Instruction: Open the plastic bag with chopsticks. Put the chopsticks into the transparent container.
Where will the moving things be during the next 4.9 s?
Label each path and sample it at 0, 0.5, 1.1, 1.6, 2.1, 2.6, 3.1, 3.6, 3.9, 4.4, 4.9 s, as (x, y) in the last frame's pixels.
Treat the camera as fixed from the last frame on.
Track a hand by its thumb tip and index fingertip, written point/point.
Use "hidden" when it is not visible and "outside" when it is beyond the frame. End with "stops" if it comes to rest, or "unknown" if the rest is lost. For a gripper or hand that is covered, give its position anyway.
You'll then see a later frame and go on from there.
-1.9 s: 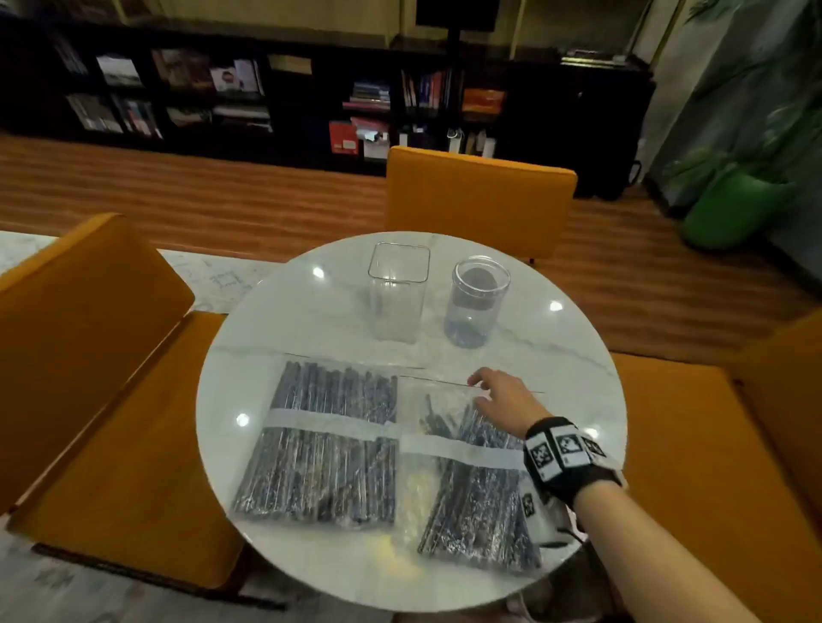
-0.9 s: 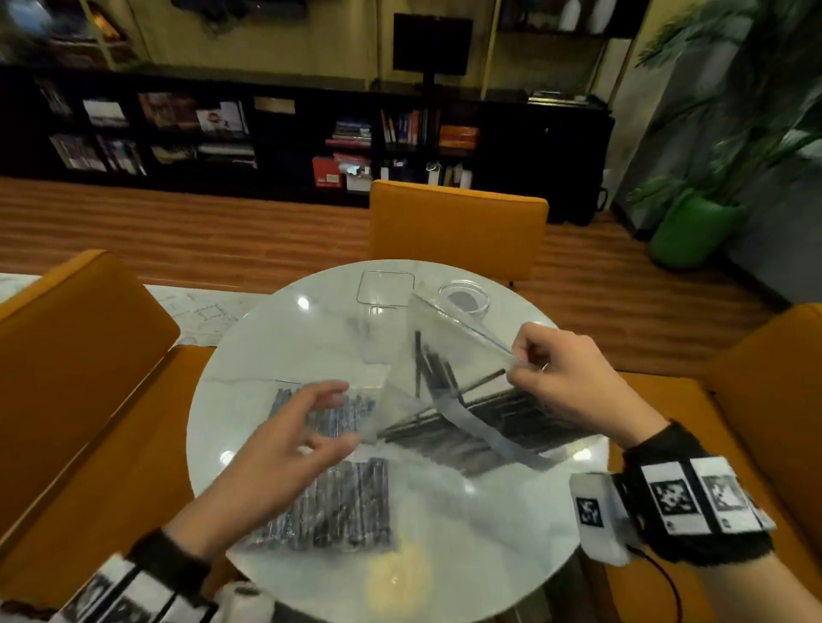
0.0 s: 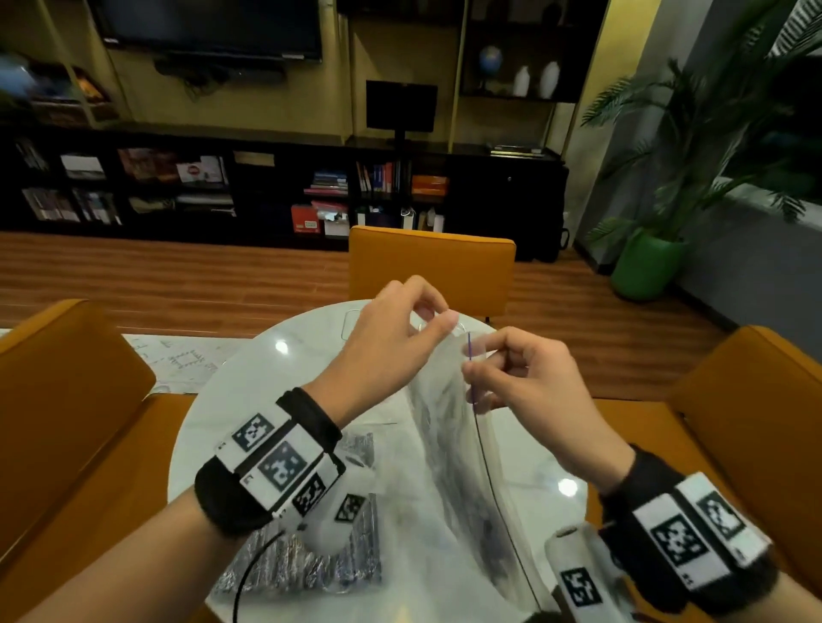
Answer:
clear zip bag for chopsticks: (465, 469) (421, 461) (446, 477) (470, 500) (450, 478) (454, 467) (453, 449) (446, 443) (432, 455) (443, 467) (480, 463)
left hand: (458, 316)/(450, 315) (433, 335)/(439, 333) (470, 340)/(462, 331) (452, 340)/(466, 336) (446, 330)/(452, 316) (426, 378)/(455, 387) (354, 393)/(393, 387) (400, 436)/(400, 366) (379, 444)/(380, 385) (435, 487)/(401, 392) (467, 476)/(446, 376)
right hand: (469, 363)/(465, 357) (472, 363)/(455, 351) (458, 356)/(451, 360) (460, 353)/(460, 372) (450, 353)/(454, 341) (486, 383)/(502, 377) (549, 423)/(534, 417) (509, 450)/(504, 463) (507, 465)/(506, 479) (514, 445)/(488, 455) (542, 417)/(511, 439)

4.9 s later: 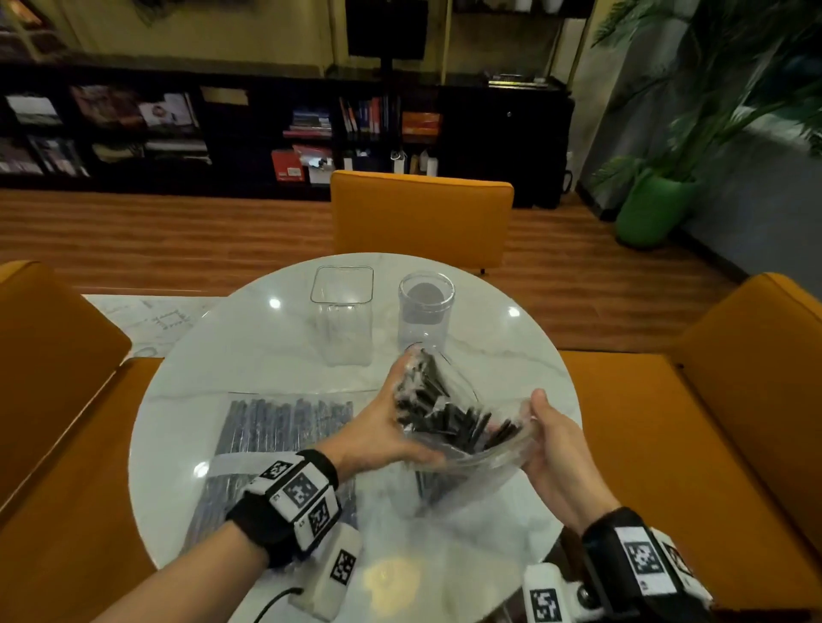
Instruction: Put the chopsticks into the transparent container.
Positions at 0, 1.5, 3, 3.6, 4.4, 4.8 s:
clear zip bag for chopsticks: (462, 443) (426, 394) (414, 393) (404, 393) (408, 391) (419, 388)
bunch of wrapped black chopsticks: hidden (446, 322) (529, 135) (438, 273) (437, 258) (437, 258)
bunch of wrapped black chopsticks: hidden hidden hidden hidden (410, 351) (450, 326)
left hand: (446, 460)/(424, 343) (433, 371)/(406, 338) (408, 383)/(392, 355) (390, 382)/(368, 357) (400, 386)/(394, 350) (405, 384)/(402, 345)
right hand: (535, 389)/(499, 414) (452, 334)/(450, 322) (521, 93)/(519, 87) (425, 259)/(437, 268) (399, 352)/(403, 317) (442, 286)/(436, 284)

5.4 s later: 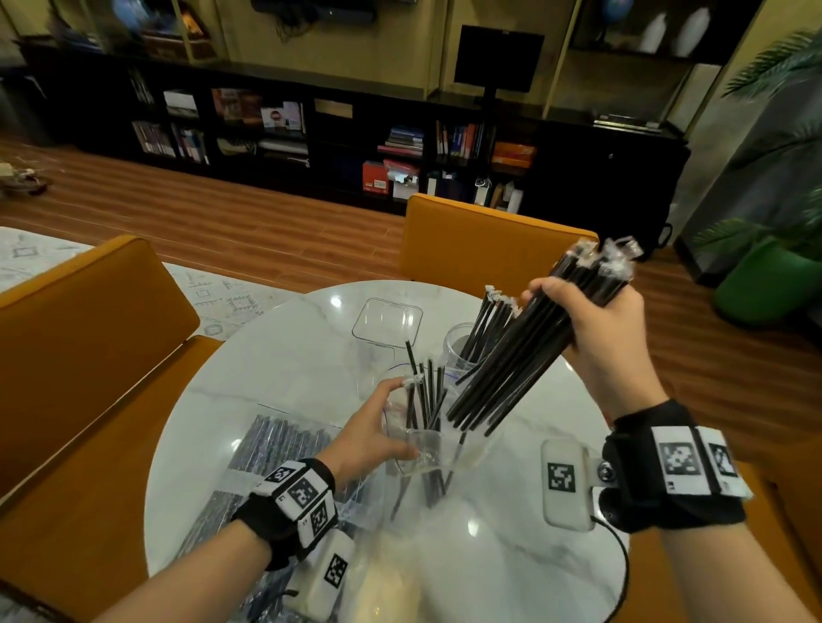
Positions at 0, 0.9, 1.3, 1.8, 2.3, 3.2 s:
clear zip bag for chopsticks: (433, 460) (429, 467) (432, 466) (432, 467) (429, 468) (455, 462)
bunch of wrapped black chopsticks: (537, 340) (491, 296) (505, 281) (521, 290) (488, 322) (486, 332)
small bunch of black chopsticks: (426, 417) (422, 433) (424, 433) (421, 433) (420, 433) (490, 444)
left hand: (418, 452)/(414, 379) (407, 457)/(405, 382) (410, 457)/(407, 387) (408, 460)/(405, 392) (408, 461)/(403, 391) (440, 469)/(460, 391)
right hand: (545, 278)/(542, 277) (494, 244)/(503, 241) (518, 215)/(547, 212) (544, 235)/(568, 226) (476, 288)/(495, 280) (475, 425)/(473, 416)

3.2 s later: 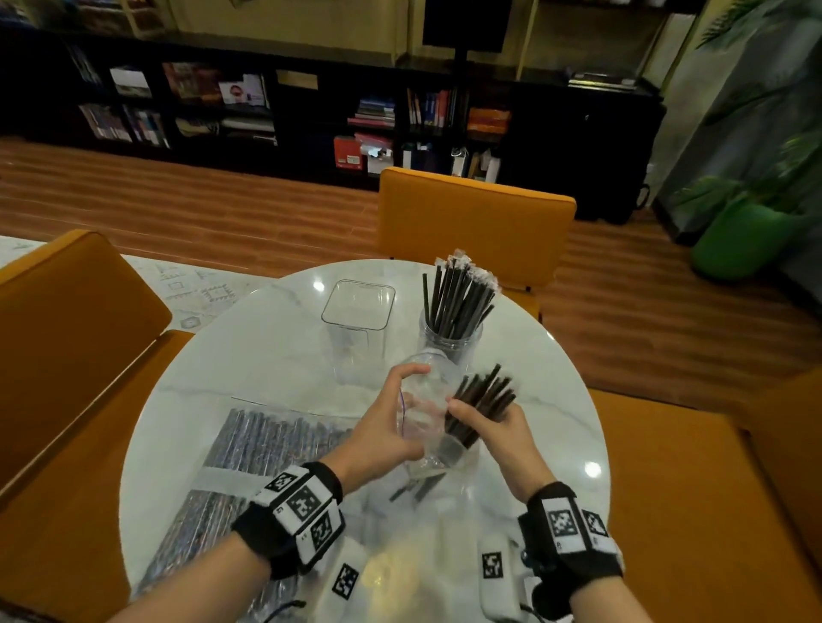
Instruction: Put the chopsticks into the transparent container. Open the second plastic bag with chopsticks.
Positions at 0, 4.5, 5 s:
clear zip bag for chopsticks: (244, 486) (244, 486) (268, 495)
right hand: (451, 405)/(449, 395) (243, 488)/(258, 459) (324, 442)/(374, 438)

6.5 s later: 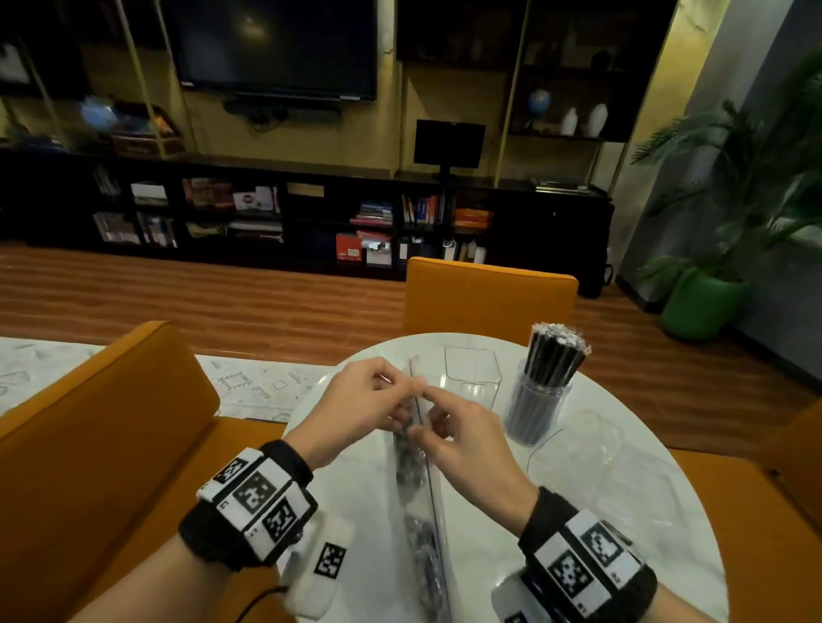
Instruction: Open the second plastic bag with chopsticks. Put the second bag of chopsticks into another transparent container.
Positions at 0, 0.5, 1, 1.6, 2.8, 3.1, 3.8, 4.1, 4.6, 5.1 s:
clear zip bag for chopsticks: (420, 507) (401, 507) (433, 518) (418, 491) (408, 474) (396, 509) (404, 471) (392, 500) (418, 520) (426, 527)
left hand: (424, 378)/(412, 389) (421, 399)/(420, 401) (413, 391)/(429, 396) (378, 415)/(397, 435) (355, 441)/(360, 387) (361, 524)/(353, 422) (393, 500)/(349, 400) (384, 543)/(345, 446) (380, 459)/(369, 448) (407, 562)/(422, 447)
right hand: (411, 424)/(394, 388) (408, 391)/(417, 389) (427, 391)/(422, 393) (471, 414)/(459, 416) (495, 463)/(480, 477) (446, 476)/(437, 497) (455, 479)/(443, 442) (451, 507)/(443, 479) (471, 465)/(453, 470) (451, 481)/(435, 490)

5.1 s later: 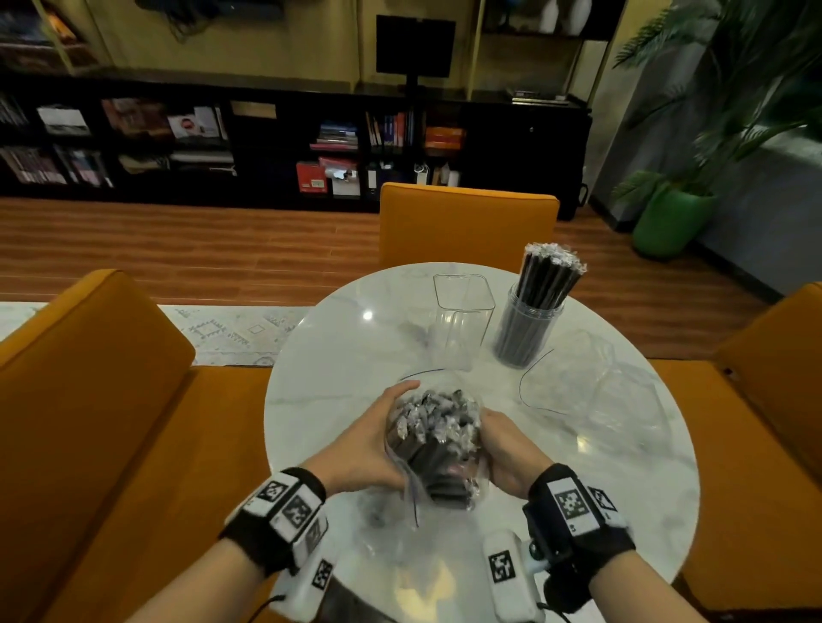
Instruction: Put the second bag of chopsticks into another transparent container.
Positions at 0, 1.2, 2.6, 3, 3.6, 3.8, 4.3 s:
clear zip bag for chopsticks: (434, 456) (416, 439) (436, 411) (441, 407) (455, 407) (450, 410) (443, 411)
bunch of wrapped black chopsticks: hidden (478, 368) (524, 258) stops
bunch of wrapped black chopsticks: hidden hidden hidden hidden (480, 359) (501, 328) (545, 212)
left hand: (420, 492)/(423, 380) (408, 426)/(395, 388) (422, 404)/(398, 366) (420, 400)/(406, 369) (437, 404)/(430, 371) (433, 403)/(425, 374) (430, 404)/(409, 377)
right hand: (454, 410)/(438, 420) (467, 341)/(471, 334) (516, 198)/(513, 184) (466, 359)/(487, 317) (469, 327)/(475, 325) (495, 281)/(500, 277) (586, 123)/(605, 108)

